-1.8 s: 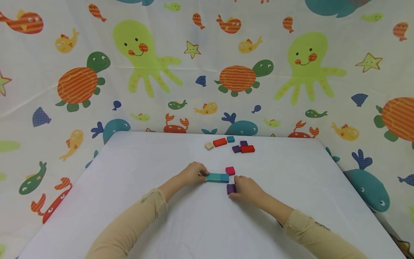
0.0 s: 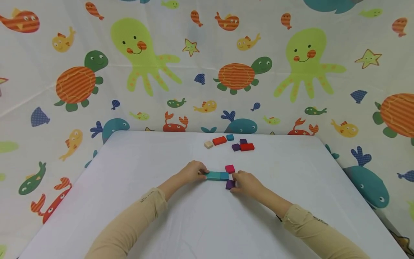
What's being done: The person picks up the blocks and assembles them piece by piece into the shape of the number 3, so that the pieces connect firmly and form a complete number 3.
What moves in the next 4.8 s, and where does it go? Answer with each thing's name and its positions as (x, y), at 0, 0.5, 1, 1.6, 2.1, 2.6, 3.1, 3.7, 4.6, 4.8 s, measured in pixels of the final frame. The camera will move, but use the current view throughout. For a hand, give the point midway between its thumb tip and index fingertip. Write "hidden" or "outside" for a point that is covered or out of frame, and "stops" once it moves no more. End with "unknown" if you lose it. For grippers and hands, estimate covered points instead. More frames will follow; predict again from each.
right hand: (229, 189) (229, 188) (228, 187) (233, 182) (236, 175) (240, 160) (243, 146) (242, 141) stops

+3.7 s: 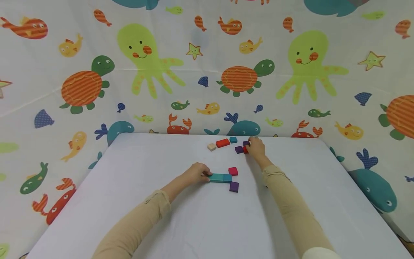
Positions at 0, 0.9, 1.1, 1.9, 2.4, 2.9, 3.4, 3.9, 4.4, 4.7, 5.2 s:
purple square block: (246, 143) (245, 143) (245, 144) (246, 140) (249, 143) (248, 149) (244, 160) (242, 176) (239, 188) (237, 195) (236, 200)
right hand: (245, 144) (244, 144) (244, 145) (245, 143) (248, 145) (244, 149) (241, 161) (238, 178) (235, 191) (232, 199) (236, 205)

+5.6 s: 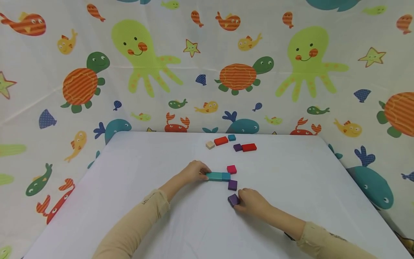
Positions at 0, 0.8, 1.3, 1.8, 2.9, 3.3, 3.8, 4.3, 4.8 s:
right hand: (235, 207) (231, 200) (226, 199) (232, 202) (231, 200) (230, 200) (230, 200) (232, 201) (234, 202)

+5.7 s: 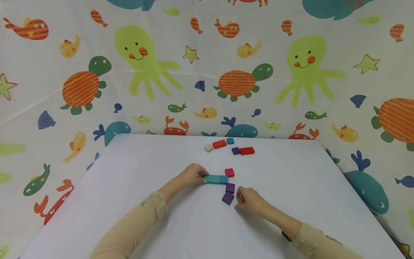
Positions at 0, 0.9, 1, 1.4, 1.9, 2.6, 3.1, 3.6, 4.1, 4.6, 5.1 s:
left hand: (204, 179) (204, 179) (204, 179) (204, 180) (205, 178) (208, 176) (214, 168) (223, 155) (228, 151) (230, 149) (232, 153)
right hand: (233, 205) (235, 201) (235, 201) (237, 196) (241, 179) (246, 172) (249, 166) (250, 156) (248, 151) stops

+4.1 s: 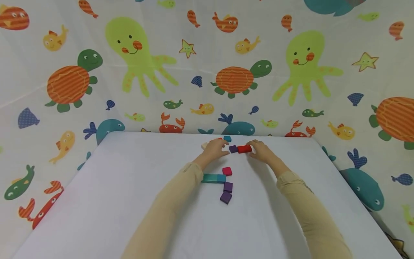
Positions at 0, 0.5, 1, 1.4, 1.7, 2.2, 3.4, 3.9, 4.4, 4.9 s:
purple square block: (233, 149) (233, 149) (234, 149) (233, 149) (231, 151) (227, 149) (218, 154) (215, 162) (210, 174) (204, 184)
red rectangular block: (245, 149) (245, 149) (244, 149) (243, 150) (244, 150) (245, 150) (243, 149) (241, 162) (233, 171) (225, 179)
left hand: (226, 149) (228, 147) (230, 151) (228, 152) (227, 153) (222, 151) (215, 156) (212, 164) (207, 177) (201, 187)
right hand: (245, 150) (245, 149) (242, 150) (242, 151) (242, 151) (243, 151) (242, 151) (238, 164) (231, 174) (225, 183)

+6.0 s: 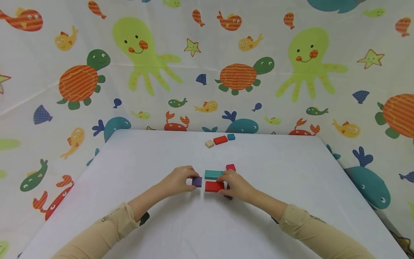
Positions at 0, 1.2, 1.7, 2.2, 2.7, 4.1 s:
purple square block: (197, 182) (196, 184) (195, 185) (195, 187) (196, 191) (200, 196)
red rectangular block: (215, 186) (212, 199) stops
left hand: (194, 184) (194, 187) (192, 188) (192, 190) (192, 194) (196, 197)
right hand: (213, 189) (211, 200) (214, 201) (215, 202) stops

